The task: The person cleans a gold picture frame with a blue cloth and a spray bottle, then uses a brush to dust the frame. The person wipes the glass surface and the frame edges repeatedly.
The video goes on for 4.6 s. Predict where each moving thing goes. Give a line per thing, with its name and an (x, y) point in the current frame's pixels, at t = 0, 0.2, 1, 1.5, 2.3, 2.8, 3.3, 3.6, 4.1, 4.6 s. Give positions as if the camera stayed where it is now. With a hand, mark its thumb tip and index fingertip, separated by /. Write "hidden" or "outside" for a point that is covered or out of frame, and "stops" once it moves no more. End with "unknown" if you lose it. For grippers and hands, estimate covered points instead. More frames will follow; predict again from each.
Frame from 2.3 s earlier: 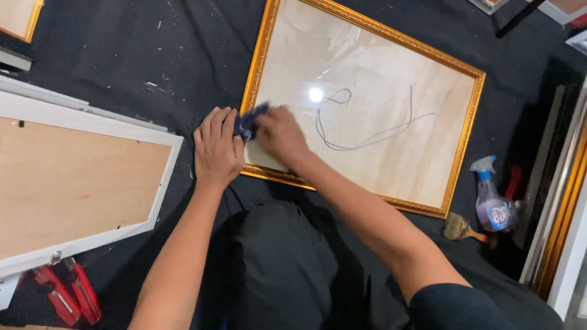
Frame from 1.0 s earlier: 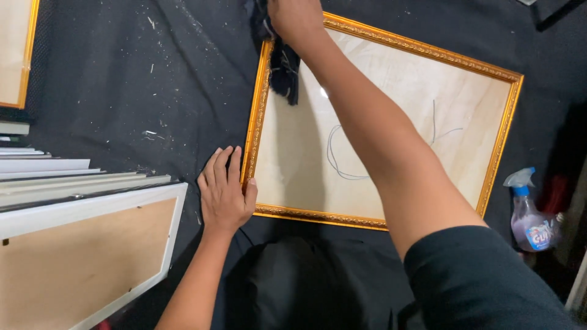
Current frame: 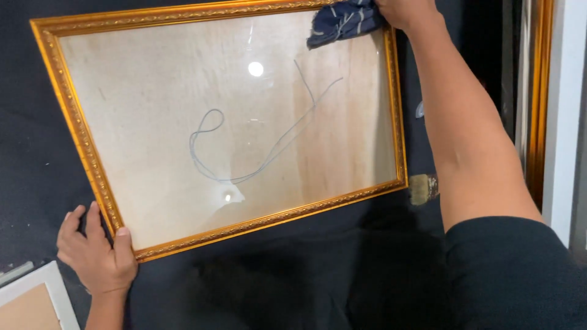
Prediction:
dark blue cloth: (318, 33) (351, 25) (387, 153) (372, 176) (146, 256) (106, 223) (76, 184) (92, 185) (111, 239) (70, 88)
left hand: (120, 227)/(92, 206) (120, 228)/(90, 206) (119, 239)/(91, 218) (111, 246)/(86, 222) (101, 240)/(120, 231) (93, 248)/(66, 229) (105, 262)/(62, 229) (123, 252)/(67, 223) (119, 253)/(71, 224) (130, 237)/(88, 218)

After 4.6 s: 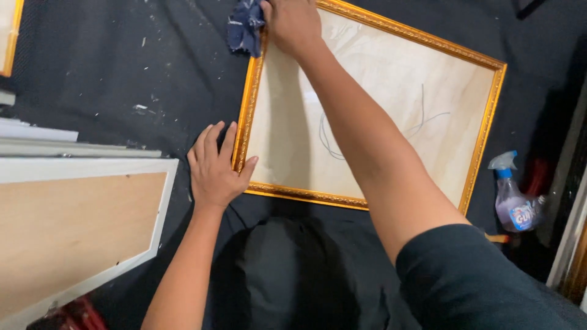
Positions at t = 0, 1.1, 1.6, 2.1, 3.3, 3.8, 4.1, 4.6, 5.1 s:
dark blue cloth: (246, 27) (438, 173) (255, 142) (456, 159) (278, 68) (484, 87) (417, 38) (255, 90) (472, 172)
left hand: (254, 157)/(233, 126) (245, 150)/(238, 124) (235, 147)/(235, 125) (243, 150)/(231, 124) (242, 149)/(231, 126) (244, 151)/(231, 125) (244, 150)/(232, 124) (238, 151)/(233, 127) (229, 148)/(219, 122)
right hand: (263, 1)/(267, 1) (447, 193)/(454, 178) (239, 176)/(236, 149) (437, 158)/(455, 150) (242, 99)/(264, 70) (460, 96)/(481, 86) (374, 37)/(404, 39) (257, 125)/(248, 105) (467, 191)/(460, 191)

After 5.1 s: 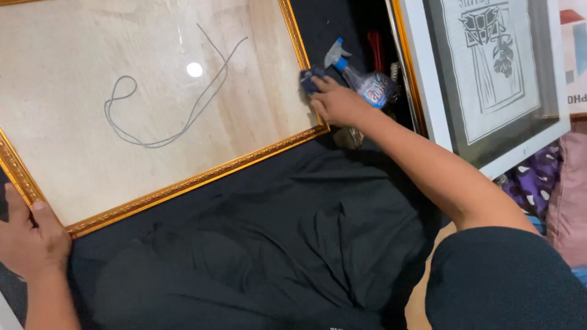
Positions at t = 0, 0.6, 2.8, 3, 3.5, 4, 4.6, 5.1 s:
dark blue cloth: (313, 82) (327, 86) stops
paintbrush with red-tipped handle: (351, 138) (356, 137) (307, 148) (295, 159) (255, 183) (216, 197) (171, 224) (138, 221)
right hand: (314, 102)/(315, 104) (364, 142)/(359, 124) (309, 143)/(305, 133) (300, 148)/(307, 140) (259, 170)/(265, 168) (221, 186)/(224, 183) (182, 205)/(191, 202) (148, 213)/(153, 208)

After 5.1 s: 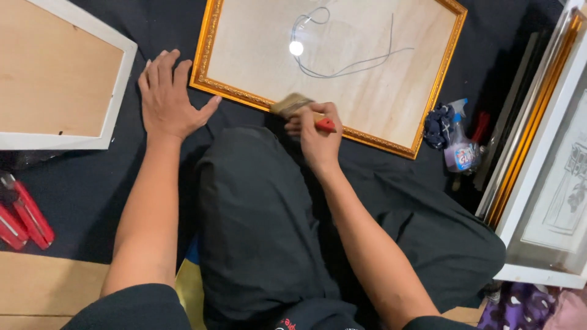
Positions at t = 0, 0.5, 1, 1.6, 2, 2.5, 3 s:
paintbrush with red-tipped handle: (303, 112) (266, 98) (223, 86) (211, 35) (209, 68) outside outside
left hand: (219, 95)/(189, 64) (212, 96)/(189, 66) (208, 97)/(187, 60) (226, 105)/(178, 47) (164, 59)/(109, 45) (227, 24)/(215, 6) (235, 21)/outside
right hand: (296, 114)/(298, 114) (266, 96)/(270, 99) (219, 75)/(223, 69) (199, 50)/(199, 43) (205, 55)/(203, 46) outside outside

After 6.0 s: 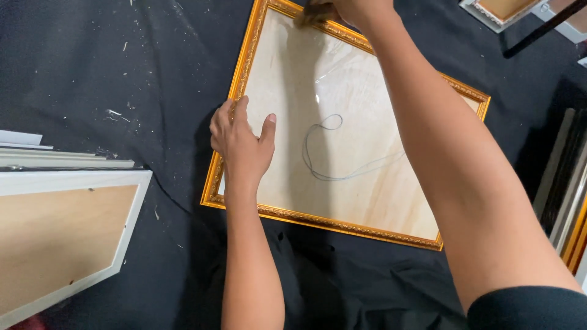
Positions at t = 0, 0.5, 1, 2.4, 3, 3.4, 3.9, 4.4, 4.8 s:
paintbrush with red-tipped handle: hidden hidden (358, 26) (432, 55) (445, 59) (463, 71) (497, 87) (501, 105) (515, 133)
left hand: (271, 117)/(245, 100) (267, 111)/(242, 97) (372, 150)/(350, 137) (377, 164)/(348, 125) (384, 185)/(367, 143) (382, 174)/(369, 132) (375, 168)/(359, 124) (372, 165)/(355, 123) (372, 164)/(355, 122)

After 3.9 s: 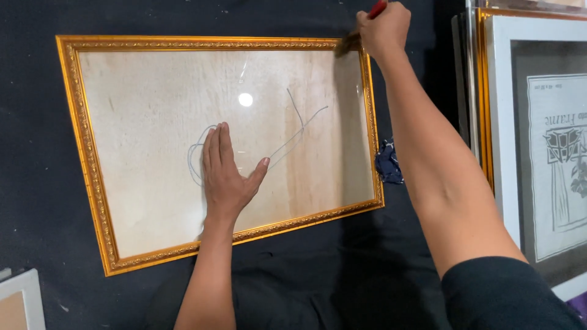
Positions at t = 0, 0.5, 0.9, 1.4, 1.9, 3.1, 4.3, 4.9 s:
paintbrush with red-tipped handle: (358, 33) (371, 49) (393, 70) (390, 138) (392, 171) (405, 168) (387, 81) (375, 46)
left hand: (266, 160)/(225, 126) (262, 159)/(222, 126) (259, 159)/(219, 126) (258, 160)/(216, 128) (263, 163)/(216, 129) (257, 161)/(211, 130) (252, 157)/(212, 129) (250, 153)/(210, 125)
right hand: (352, 15)/(358, 28) (375, 39)/(377, 43) (389, 78)/(390, 77) (393, 124)/(394, 124) (391, 163)/(391, 161) (403, 172)/(402, 167) (388, 68)/(397, 66) (381, 42)/(388, 37)

